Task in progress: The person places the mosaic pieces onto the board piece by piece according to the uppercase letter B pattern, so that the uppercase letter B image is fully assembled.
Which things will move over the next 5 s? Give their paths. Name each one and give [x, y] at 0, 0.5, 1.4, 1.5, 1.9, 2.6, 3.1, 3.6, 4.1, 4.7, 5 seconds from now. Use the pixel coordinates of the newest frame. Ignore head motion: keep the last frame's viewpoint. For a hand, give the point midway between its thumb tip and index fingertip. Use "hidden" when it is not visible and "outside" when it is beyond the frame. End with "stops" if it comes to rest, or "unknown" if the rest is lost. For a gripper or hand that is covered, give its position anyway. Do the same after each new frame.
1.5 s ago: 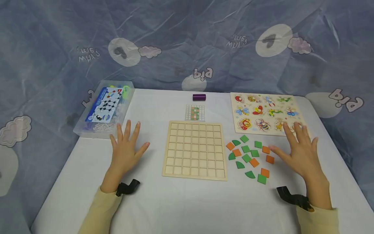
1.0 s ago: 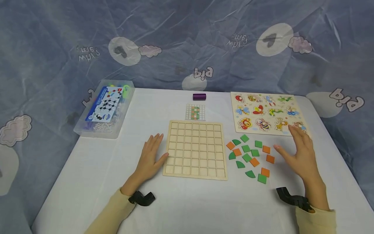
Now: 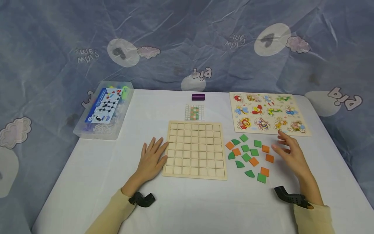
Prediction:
orange square mosaic tile: [265, 149] [265, 149] [266, 147] [266, 147] [265, 139] [206, 125] [188, 132] stops
right hand: [280, 137] [271, 144] [271, 148] [272, 147] [269, 139] [210, 126] [192, 131] [192, 132] [194, 130] [238, 136] [265, 141]

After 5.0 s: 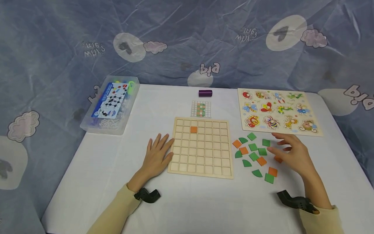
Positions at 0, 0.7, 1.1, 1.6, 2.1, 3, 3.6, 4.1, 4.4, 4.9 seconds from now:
green square mosaic tile: [266, 142] [266, 142] [266, 142] [266, 142] [266, 143] [251, 130] [204, 127] [201, 130] stops
right hand: [274, 140] [276, 141] [275, 141] [275, 142] [274, 144] [258, 131] [211, 128] [206, 130] [211, 129] [242, 132]

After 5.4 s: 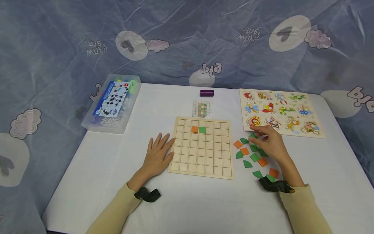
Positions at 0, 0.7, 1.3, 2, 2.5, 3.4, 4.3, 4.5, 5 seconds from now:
green quarter-circle mosaic tile: [244, 141] [244, 141] [244, 141] [244, 141] [246, 141] [213, 130] [209, 131] stops
right hand: [254, 133] [250, 138] [249, 139] [249, 141] [252, 140] [219, 128] [214, 129] [214, 129] [217, 128]

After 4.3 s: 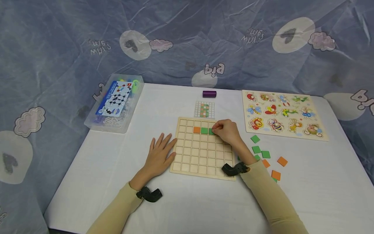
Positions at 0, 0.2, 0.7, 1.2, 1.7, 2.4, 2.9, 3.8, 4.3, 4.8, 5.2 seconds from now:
orange square mosaic tile: [240, 146] [240, 146] [240, 146] [240, 146] [240, 146] [240, 146] [240, 146] [240, 146] [240, 146] [242, 143] [236, 137]
right hand: [216, 130] [216, 130] [220, 129] [236, 134] [248, 138] [246, 141] [245, 142] [244, 146] [245, 147] [247, 145] [239, 139]

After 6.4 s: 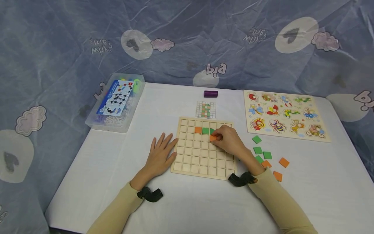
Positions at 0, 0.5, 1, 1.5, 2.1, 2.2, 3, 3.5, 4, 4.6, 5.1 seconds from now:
green square mosaic tile: [257, 139] [257, 139] [257, 139] [257, 139] [257, 139] [257, 139] [257, 139] [256, 139] [257, 139] [258, 138] [245, 133]
right hand: [216, 139] [221, 139] [254, 134] [266, 135] [264, 138] [263, 138] [263, 139] [262, 141] [264, 140] [264, 140] [249, 133]

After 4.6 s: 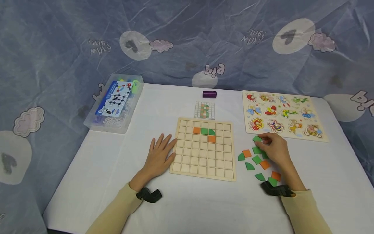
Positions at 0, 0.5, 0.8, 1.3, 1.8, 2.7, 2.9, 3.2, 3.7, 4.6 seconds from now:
green square mosaic tile: [257, 138] [244, 133] [218, 132] [197, 137] stops
right hand: [262, 140] [248, 133] [222, 134] [201, 138] [200, 138] [231, 139] [245, 141] [256, 141] [261, 142] [251, 152]

